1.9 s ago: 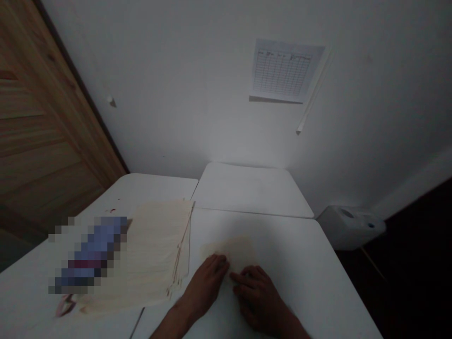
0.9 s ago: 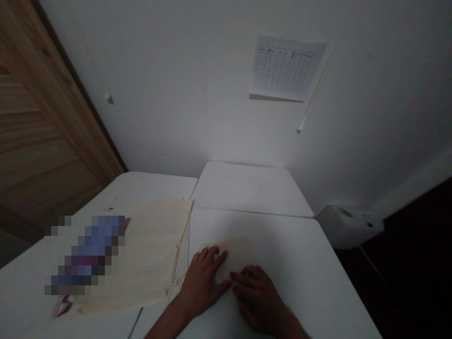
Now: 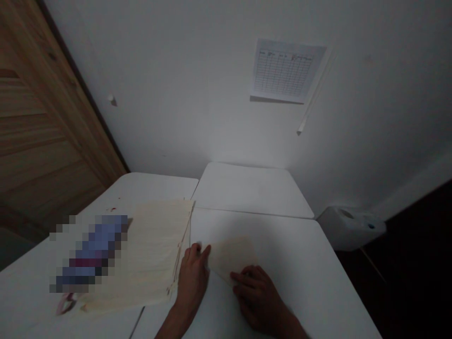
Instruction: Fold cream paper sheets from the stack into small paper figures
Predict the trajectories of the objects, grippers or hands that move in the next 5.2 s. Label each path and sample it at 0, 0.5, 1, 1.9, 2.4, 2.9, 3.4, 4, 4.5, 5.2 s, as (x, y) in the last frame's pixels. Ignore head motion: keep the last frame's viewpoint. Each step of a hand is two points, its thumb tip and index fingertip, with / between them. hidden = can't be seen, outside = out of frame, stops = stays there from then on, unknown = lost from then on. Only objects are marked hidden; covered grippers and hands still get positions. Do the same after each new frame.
folded cream paper sheet: (231, 258) (230, 258) (235, 260) (230, 260) (229, 260) (229, 261) (228, 262) (225, 259) (223, 259) (220, 257)
left hand: (197, 264)/(210, 247) (204, 267)/(216, 254) (222, 269)/(230, 259) (219, 278)/(223, 265) (218, 279)/(225, 260) (217, 276)/(225, 263) (221, 284)/(231, 263) (215, 281)/(222, 264) (215, 287)/(222, 271) (215, 291)/(226, 291)
right hand: (242, 302)/(234, 299) (242, 302)/(234, 298) (255, 285)/(247, 272) (255, 258)/(256, 248) (253, 270)/(248, 269) (252, 273)/(246, 279) (246, 276)/(243, 283) (240, 267)/(235, 262) (234, 260)/(230, 252) (231, 257)/(227, 252)

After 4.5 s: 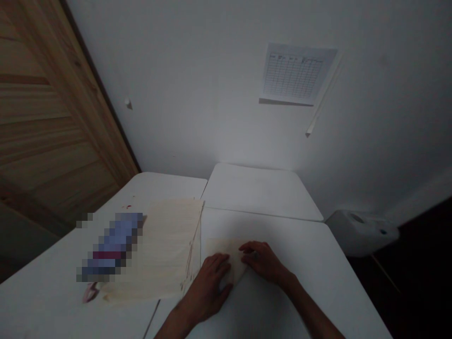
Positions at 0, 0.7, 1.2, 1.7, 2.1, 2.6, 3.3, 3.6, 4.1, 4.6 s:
left hand: (226, 285)/(233, 269) (227, 289)/(237, 289) (223, 292)/(238, 288) (228, 295)/(236, 292) (233, 280)/(235, 278) (233, 280)/(237, 276) (232, 285)/(238, 277) (232, 295)/(239, 273) (230, 286)/(237, 271) (232, 285)/(236, 270)
right hand: (244, 259)/(240, 252) (241, 257)/(237, 251) (240, 256)/(237, 252) (240, 257)/(237, 251) (242, 257)/(238, 247) (242, 257)/(238, 244) (242, 258)/(241, 261) (241, 265)/(240, 262) (244, 276)/(242, 272) (247, 294)/(234, 287)

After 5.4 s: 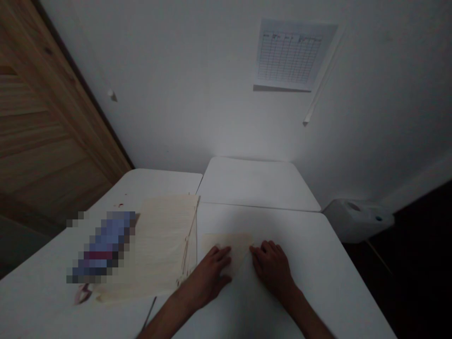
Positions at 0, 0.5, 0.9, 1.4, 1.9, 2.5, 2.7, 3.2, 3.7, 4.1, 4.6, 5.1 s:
left hand: (227, 279)/(234, 264) (226, 275)/(235, 262) (227, 274)/(234, 264) (227, 274)/(234, 265) (226, 269)/(233, 262) (226, 269)/(226, 254) (224, 269)/(225, 254) (222, 269)/(218, 249) (214, 253)/(218, 250) (213, 246)/(222, 235) (214, 248)/(223, 236) (214, 250)/(228, 233)
right hand: (256, 256)/(250, 251) (253, 257)/(247, 248) (245, 276)/(237, 269) (257, 250)/(254, 245) (239, 254)/(234, 252) (239, 259)/(228, 249) (238, 260)/(228, 252) (230, 275)/(228, 253) (230, 279)/(229, 247) (240, 256)/(238, 241) (239, 255)/(235, 232) (240, 255)/(236, 230)

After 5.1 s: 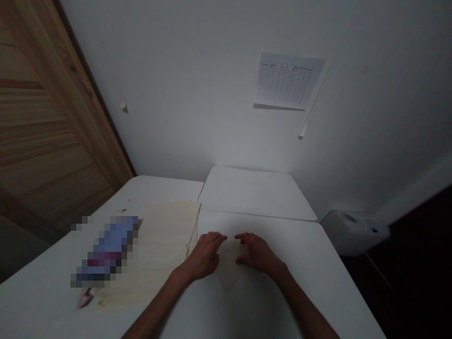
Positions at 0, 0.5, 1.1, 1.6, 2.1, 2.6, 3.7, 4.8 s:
left hand: (214, 258)/(227, 240) (222, 257)/(229, 245) (223, 256)/(227, 253) (222, 257)/(224, 262) (218, 254)/(218, 260) (210, 253)/(212, 259) (215, 264)/(223, 261) (222, 274)/(232, 270)
right hand: (239, 263)/(235, 238) (238, 264)/(235, 245) (235, 257)/(234, 253) (234, 256)/(231, 258) stops

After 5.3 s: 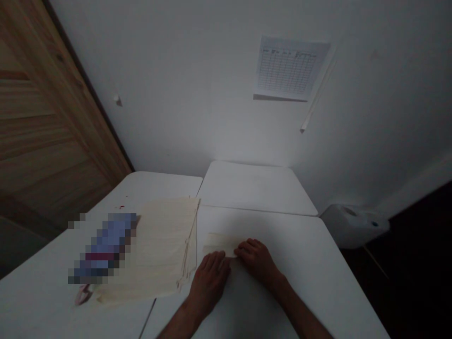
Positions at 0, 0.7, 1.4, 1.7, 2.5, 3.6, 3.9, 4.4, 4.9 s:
left hand: (225, 267)/(230, 263) (225, 268)/(233, 260) (223, 270)/(233, 258) (224, 269)/(234, 258) (224, 268)/(231, 259) (224, 266)/(235, 256) (225, 265)/(227, 254) (223, 267)/(215, 254) (222, 267)/(221, 251)
right hand: (239, 255)/(235, 254) (240, 264)/(234, 260) (245, 267)/(237, 257) (241, 261)/(232, 253) (245, 262)/(237, 249) (242, 254)/(235, 250) stops

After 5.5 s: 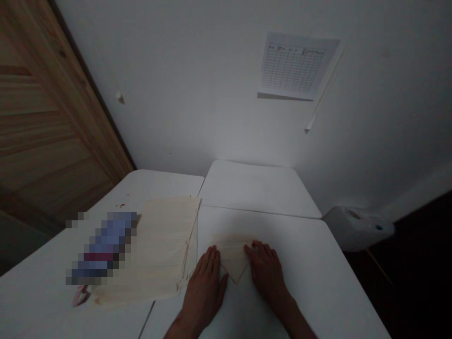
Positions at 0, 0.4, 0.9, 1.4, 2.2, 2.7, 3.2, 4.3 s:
folded cream paper sheet: (233, 256) (235, 256) (236, 255) (234, 255) (237, 239) (237, 259) (235, 252) (235, 254)
left hand: (224, 276)/(221, 253) (221, 276)/(217, 255) (220, 248)/(220, 235) (220, 251)/(220, 245) (217, 243)/(225, 241) (214, 274)/(224, 269) (223, 262)/(223, 267) (218, 258)/(217, 260)
right hand: (257, 261)/(245, 247) (264, 260)/(255, 246) (259, 248)/(257, 235) (248, 253)/(245, 236) (258, 240)/(252, 242) (261, 269)/(252, 267) (253, 258)/(249, 252) (254, 255)/(253, 243)

